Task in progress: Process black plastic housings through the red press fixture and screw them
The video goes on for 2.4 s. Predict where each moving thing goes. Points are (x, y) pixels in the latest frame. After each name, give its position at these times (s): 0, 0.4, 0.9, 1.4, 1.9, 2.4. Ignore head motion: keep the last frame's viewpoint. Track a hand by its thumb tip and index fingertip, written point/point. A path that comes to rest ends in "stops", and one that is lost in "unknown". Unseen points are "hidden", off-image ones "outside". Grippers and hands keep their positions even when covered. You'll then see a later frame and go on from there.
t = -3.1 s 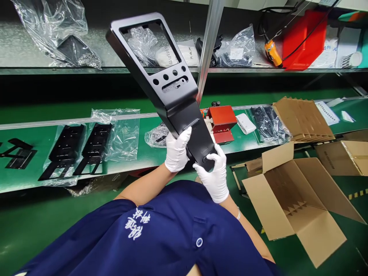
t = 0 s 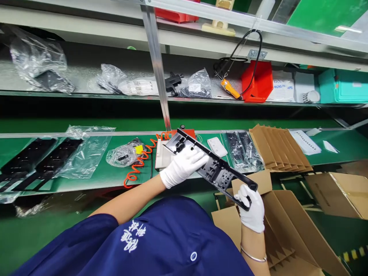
black plastic housing: (210, 166) (203, 164) (216, 178) (221, 183) (214, 182) (213, 184)
left hand: (194, 161)/(206, 159) (155, 128)/(165, 127) unknown
right hand: (244, 186)/(245, 196) (251, 192)/(244, 183) (266, 196)/(257, 183) (278, 205)/(268, 189) (276, 205)/(265, 189) (275, 207)/(266, 189)

